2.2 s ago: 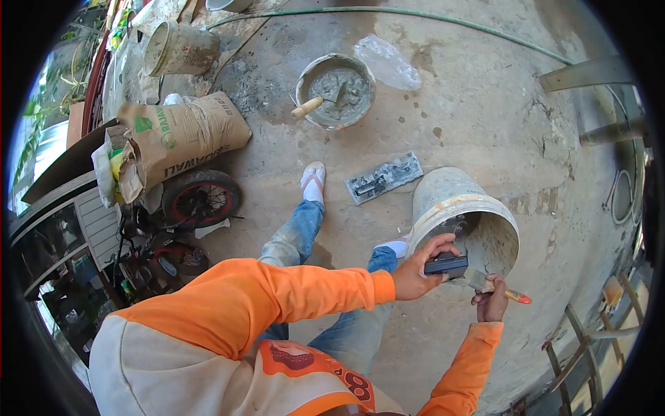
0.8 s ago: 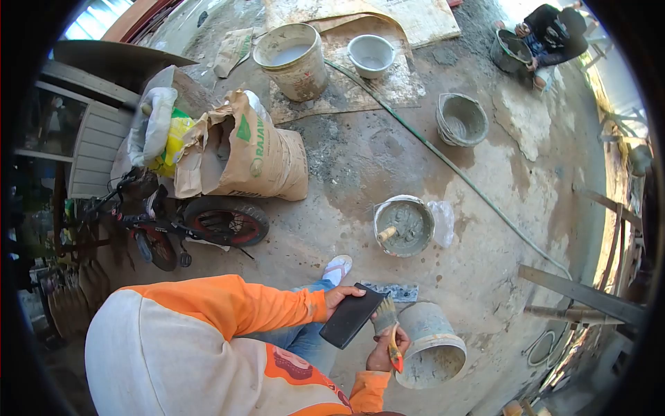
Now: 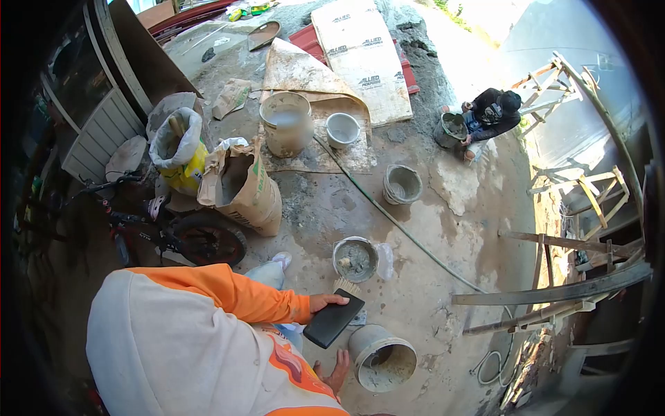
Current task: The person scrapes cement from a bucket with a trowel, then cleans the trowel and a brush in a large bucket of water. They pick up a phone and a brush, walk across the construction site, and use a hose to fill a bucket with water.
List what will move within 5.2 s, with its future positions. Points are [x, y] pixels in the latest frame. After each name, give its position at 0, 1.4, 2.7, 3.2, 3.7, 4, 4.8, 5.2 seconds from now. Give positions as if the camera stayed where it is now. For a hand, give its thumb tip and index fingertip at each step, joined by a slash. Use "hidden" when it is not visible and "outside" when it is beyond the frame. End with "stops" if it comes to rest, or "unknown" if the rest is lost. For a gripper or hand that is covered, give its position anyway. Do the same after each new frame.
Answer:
black phone: [334, 318] [254, 158] [359, 146] [377, 157] [401, 160] [400, 152] [381, 143] [380, 138]
paintbrush with red-tipped handle: [348, 292] [240, 145] [362, 145] [376, 158] [401, 158] [400, 150] [381, 147] [379, 143]
light grey cement-coated bucket: [402, 184] [402, 184] [402, 184] [407, 180] [426, 169] [453, 153] [441, 160] [441, 160]
white bucket with wire handle: hidden hidden hidden hidden hidden [437, 139] [407, 175] [405, 176]
left hand: [345, 297]/[348, 308] [249, 141]/[256, 146] [363, 143]/[363, 151] [377, 153]/[377, 164] [401, 154]/[401, 163] [400, 148]/[400, 157] [382, 141]/[381, 152] [380, 137]/[379, 147]
right hand: [316, 360]/[334, 351] [279, 211]/[285, 209] [395, 196]/[400, 201] [398, 161]/[404, 162] [433, 162]/[430, 166] [468, 152]/[466, 152] [407, 162]/[415, 167] [399, 163]/[404, 163]

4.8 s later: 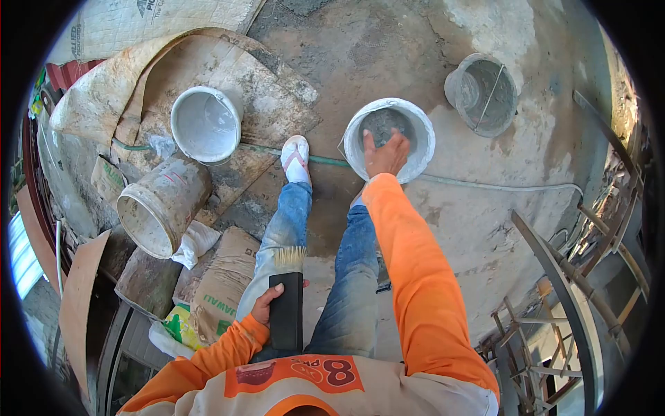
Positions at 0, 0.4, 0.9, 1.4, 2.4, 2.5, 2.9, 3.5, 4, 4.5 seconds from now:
black phone: [286, 311] [272, 302] [284, 308] [302, 310] [266, 299] [263, 298] [257, 305] [357, 338] [500, 385] [549, 364]
paintbrush with red-tipped handle: [289, 266] [277, 256] [287, 258] [304, 263] [289, 251] [287, 251] [295, 261] [396, 303] [520, 370] [550, 359]
white bucket with wire handle: [390, 140] [388, 137] [441, 162] [519, 115] [484, 98] stops
dark grey bucket with wire handle: hidden hidden [383, 138] [383, 138] [387, 137] [391, 144] [419, 185] [403, 127] stops
left hand: [279, 283]/[298, 280] [267, 272]/[287, 272] [280, 277]/[299, 272] [298, 281]/[314, 276] [267, 267]/[288, 265] [266, 267]/[287, 265] [273, 276]/[287, 271] [388, 322]/[381, 305] [518, 379]/[510, 369] [552, 363]/[545, 358]
right hand: [374, 133]/[402, 127] [357, 144]/[370, 134] [532, 192]/[513, 195] [561, 128]/[550, 129] [379, 167]/[368, 169] [400, 168]/[390, 166] [454, 209]/[444, 203] [418, 237]/[416, 228] [400, 344]/[394, 327] [480, 375]/[474, 366]

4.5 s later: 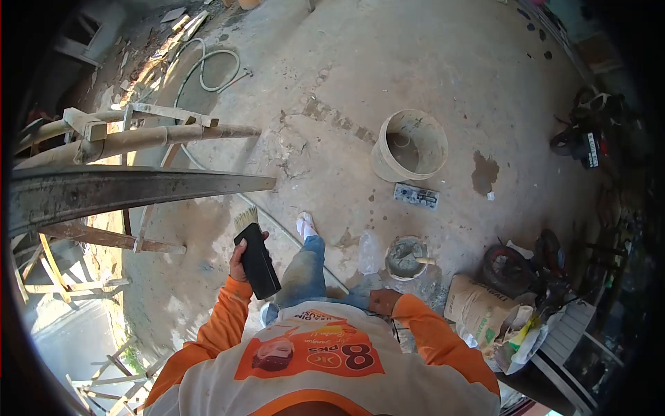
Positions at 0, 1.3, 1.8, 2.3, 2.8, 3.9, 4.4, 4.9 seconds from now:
black phone: [257, 261] [413, 198] [408, 265] [339, 320] [334, 326] [409, 234] [400, 221] [380, 233]
paintbrush with red-tipped handle: [247, 223] [442, 195] [427, 276] [353, 316] [349, 317] [431, 224] [419, 214] [401, 233]
dark grey bucket with wire handle: [327, 324] [327, 324] [327, 324] [330, 323] [329, 325] [338, 344] [338, 312] [329, 309]
left hand: [243, 238]/[260, 230] [436, 189]/[432, 201] [428, 270]/[416, 273] [353, 320]/[345, 315] [346, 323]/[338, 318] [422, 236]/[418, 229] [412, 224]/[407, 218] [393, 239]/[389, 233]
right hand: [367, 305]/[370, 301] [318, 319]/[313, 316] [251, 274]/[249, 272] [332, 322]/[329, 325] [345, 321]/[349, 332] [342, 376]/[337, 372] [341, 341]/[334, 337] [346, 278]/[341, 282]

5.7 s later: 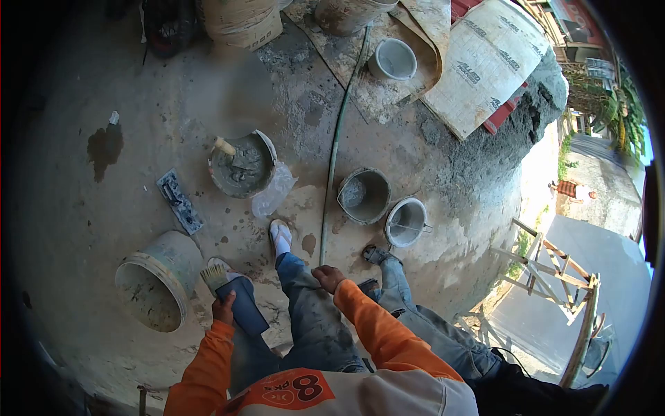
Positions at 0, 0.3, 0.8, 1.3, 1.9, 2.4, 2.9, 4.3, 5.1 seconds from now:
black phone: [243, 306] [242, 302] [350, 216] [378, 207] [383, 196] [367, 194] [359, 206] [368, 220] [256, 295]
paintbrush with red-tipped handle: [217, 280] [220, 270] [335, 183] [362, 172] [368, 163] [355, 165] [353, 177] [344, 179] [217, 292]
dark grey bucket with wire handle: [364, 196] [364, 196] [373, 184] [437, 195] [419, 211] [415, 216] [413, 219] [381, 155] [381, 155]
left hand: [232, 288]/[233, 287] [231, 280]/[233, 280] [344, 195]/[341, 202] [374, 185]/[369, 192] [378, 175]/[374, 184] [365, 175]/[360, 185] [358, 187]/[353, 194] [357, 195]/[355, 198] [231, 289]/[239, 284]
right hand: [315, 268]/[316, 270] [356, 223]/[351, 228] [369, 202]/[363, 203] [433, 217]/[430, 217] [420, 228]/[406, 235] [415, 229]/[400, 228] [407, 231]/[397, 229] [378, 217]/[388, 215] [345, 250]/[355, 241]

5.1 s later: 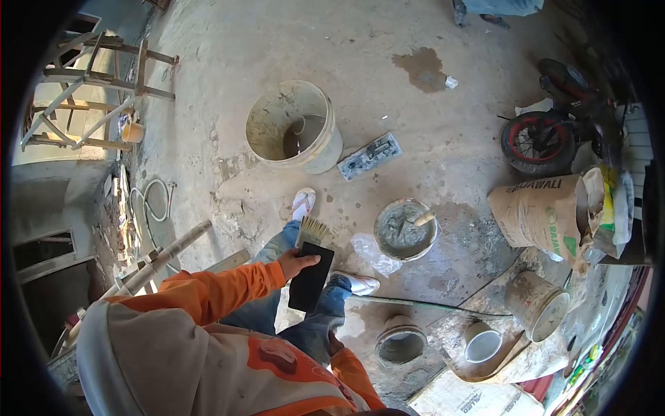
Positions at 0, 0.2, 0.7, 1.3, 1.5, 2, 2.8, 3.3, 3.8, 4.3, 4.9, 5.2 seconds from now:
black phone: [311, 278] [282, 252] [238, 153] [260, 144] [259, 142] [260, 139] [258, 143] [251, 149] [233, 153] [240, 162] [361, 184] [387, 176]
paintbrush with red-tipped handle: [312, 235] [288, 212] [234, 128] [255, 135] [253, 135] [255, 131] [252, 132] [245, 140] [232, 134] [244, 132] [376, 157] [406, 158]
small trowel with wooden handle: hidden hidden hidden hidden hidden hidden [306, 137] [300, 131] [293, 124] [283, 115] [386, 186] [364, 218]
left hand: [318, 256]/[318, 257] [290, 230]/[292, 233] [240, 134]/[246, 142] [261, 138]/[264, 142] [261, 136]/[263, 141] [262, 134]/[264, 138] [259, 136]/[262, 139] [252, 142]/[256, 146] [236, 142]/[241, 144] [245, 148]/[248, 151] [375, 173]/[373, 155] [400, 173]/[399, 149]
right hand: [329, 328]/[334, 333] [315, 326]/[309, 332] [297, 137]/[297, 143] [308, 162]/[307, 157] [297, 144]/[304, 135] [306, 151]/[309, 148] [300, 134]/[304, 136] [318, 150]/[324, 150] [301, 144]/[304, 140] [288, 127]/[291, 124] [371, 182]/[370, 185] [357, 211]/[347, 215]

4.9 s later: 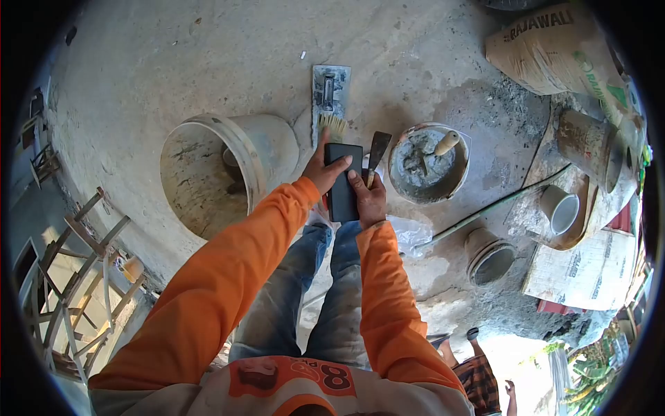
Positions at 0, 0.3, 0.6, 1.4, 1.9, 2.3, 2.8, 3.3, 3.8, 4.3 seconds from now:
black phone: [344, 182] [364, 129] [365, 137] [298, 334] outside [448, 406] [550, 368] [579, 403] outside outside
paintbrush with red-tipped handle: [332, 131] [369, 88] [374, 93] [361, 303] outside [534, 378] [618, 318] hidden hidden [549, 415]
small trowel with wooden handle: [376, 158] [379, 205] [327, 217] [353, 381] outside outside [429, 401] [491, 367] [494, 354] [552, 350]
left hand: [348, 156]/[327, 129] [376, 113]/[350, 83] [381, 122]/[362, 98] [338, 333]/[344, 288] outside [492, 402]/[525, 371] [584, 357]/[613, 307] unknown
right hand: [354, 172]/[355, 171] [365, 208]/[356, 218] [326, 229]/[325, 238] [340, 389]/[337, 382] outside outside [391, 406]/[380, 401] [489, 368]/[478, 365] [489, 354]/[480, 354] [540, 356]/[534, 352]

